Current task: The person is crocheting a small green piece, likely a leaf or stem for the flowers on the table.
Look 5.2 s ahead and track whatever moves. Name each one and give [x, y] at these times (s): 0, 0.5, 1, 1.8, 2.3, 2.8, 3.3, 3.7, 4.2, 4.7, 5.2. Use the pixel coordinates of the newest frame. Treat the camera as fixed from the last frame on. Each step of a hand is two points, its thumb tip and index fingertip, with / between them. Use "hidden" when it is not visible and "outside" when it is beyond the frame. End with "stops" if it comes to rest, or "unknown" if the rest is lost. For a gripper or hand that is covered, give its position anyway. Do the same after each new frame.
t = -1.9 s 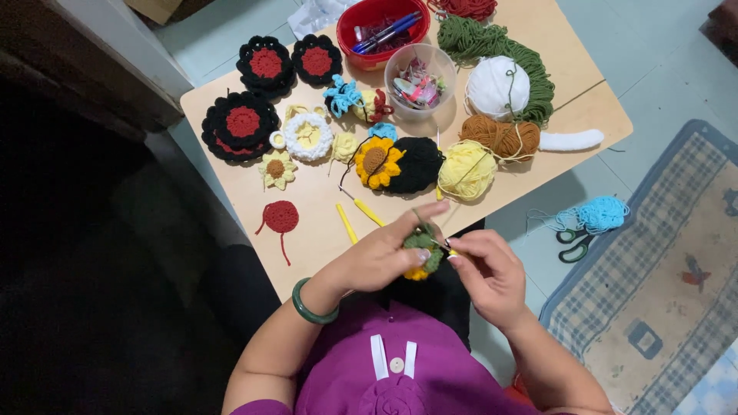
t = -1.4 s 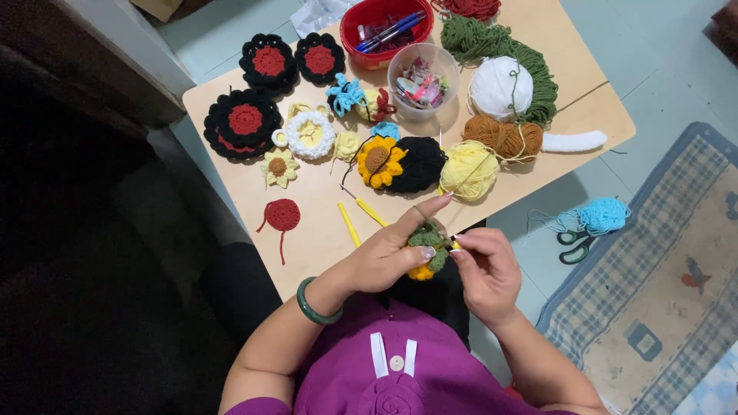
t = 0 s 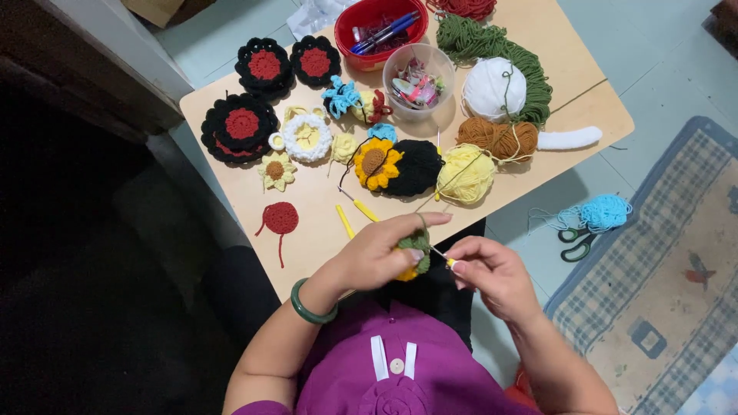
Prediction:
green and yellow crochet piece: [413, 256] [414, 256] [399, 254] [419, 259] [424, 251] [396, 261] [389, 255] [387, 257] [411, 259] [427, 261] [423, 265]
yellow-handled crochet hook: [450, 262] [451, 245] [457, 251] [441, 256] [449, 255] [451, 250] [451, 258] [450, 265] [446, 259] stops
left hand: [415, 256]/[449, 216] [415, 250]/[439, 195] [398, 242]/[442, 210] [427, 269]/[443, 233] [430, 260]/[445, 230] [397, 257]/[433, 210] [389, 243]/[435, 224] [387, 244]/[435, 234] [405, 265]/[448, 221] [437, 249]/[449, 211] [440, 237]/[450, 222]
right hand: [456, 265]/[451, 258] [454, 249]/[459, 241] [461, 255]/[461, 249] [443, 259]/[437, 239] [449, 250]/[446, 236] [453, 254]/[449, 243] [457, 261]/[450, 256] [456, 268]/[446, 263] [451, 262]/[437, 238] [455, 255]/[439, 233] [453, 252]/[449, 235]

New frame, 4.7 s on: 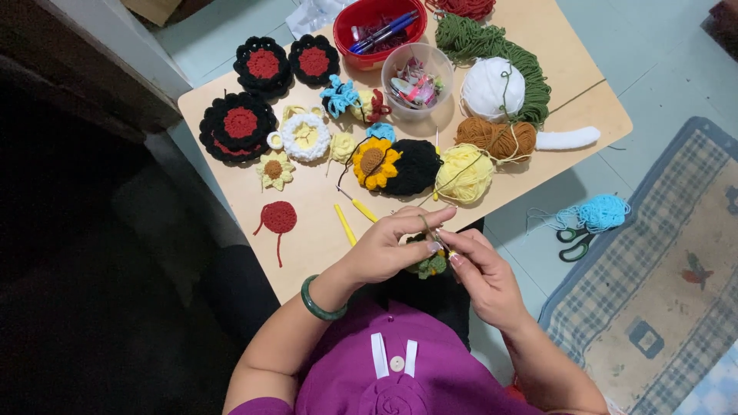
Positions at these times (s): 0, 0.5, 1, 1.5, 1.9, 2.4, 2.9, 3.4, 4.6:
green and yellow crochet piece: [428, 261] [424, 265] [420, 270] [410, 272] [411, 266] [428, 260] [404, 270] [411, 272] [415, 268]
left hand: [438, 249]/[450, 211] [441, 237]/[451, 222] [432, 253]/[443, 217] [426, 254]/[441, 228] [424, 250]/[439, 224] [431, 245]/[438, 232] [416, 248]/[432, 219] [423, 253]/[442, 226] [422, 250]/[427, 239]
right hand: [456, 255]/[440, 233] [453, 252]/[450, 235] [453, 250]/[448, 237] [464, 254]/[455, 246] [453, 262]/[444, 248] [449, 245]/[449, 234] [463, 250]/[453, 244] [450, 261]/[438, 244] [447, 252]/[445, 240]

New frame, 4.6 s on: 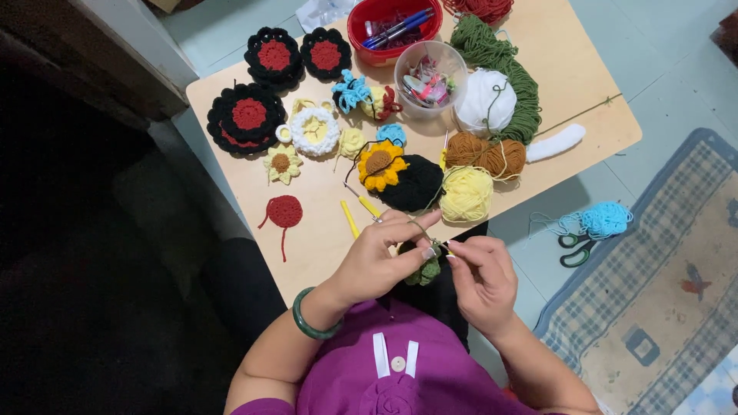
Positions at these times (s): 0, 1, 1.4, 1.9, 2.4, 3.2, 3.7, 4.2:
green and yellow crochet piece: [422, 269] [420, 267] [426, 265] [426, 260] [421, 279] [417, 254] [412, 272] [415, 254]
left hand: [430, 252]/[436, 240] [436, 250]/[449, 219] [435, 261]/[443, 202] [440, 260]/[444, 199] [439, 261]/[438, 195] [436, 260]/[438, 250] [430, 252]/[446, 210] [431, 255]/[442, 251]

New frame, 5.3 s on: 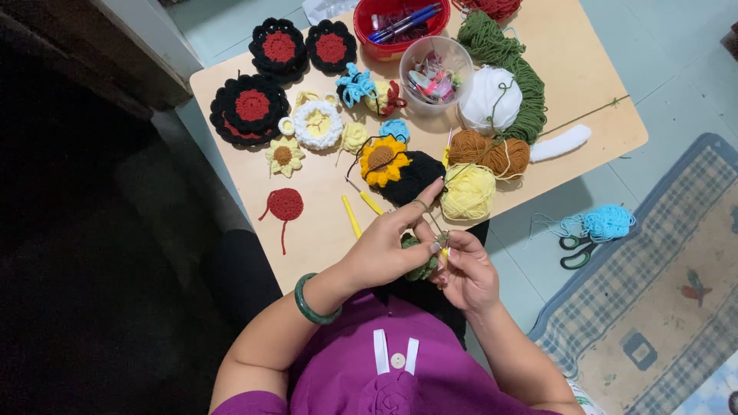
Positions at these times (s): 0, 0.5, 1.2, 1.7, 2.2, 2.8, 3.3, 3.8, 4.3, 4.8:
green and yellow crochet piece: [419, 259] [418, 250] [418, 248] [421, 251] [425, 264] [428, 261] [439, 247] [434, 260] [417, 259] [427, 253]
yellow-handled crochet hook: [445, 254] [448, 256] [447, 259] [451, 256] [456, 246] [472, 250] [457, 240] [454, 234] [452, 238] [460, 251]
left hand: [429, 250]/[440, 187] [433, 240]/[437, 181] [435, 242]/[436, 181] [436, 240]/[446, 200] [433, 246]/[446, 190] [435, 245]/[451, 199] [437, 233]/[447, 208] [439, 236]/[435, 178] [432, 238]/[445, 190] [437, 237]/[448, 194]
right hand: [451, 257]/[453, 235] [453, 255]/[455, 230] [453, 253]/[453, 228] [456, 253]/[455, 229] [466, 253]/[451, 238] [473, 259]/[450, 242] [462, 243]/[450, 221] [461, 243]/[452, 228] [474, 255]/[446, 236] [467, 255]/[452, 235]

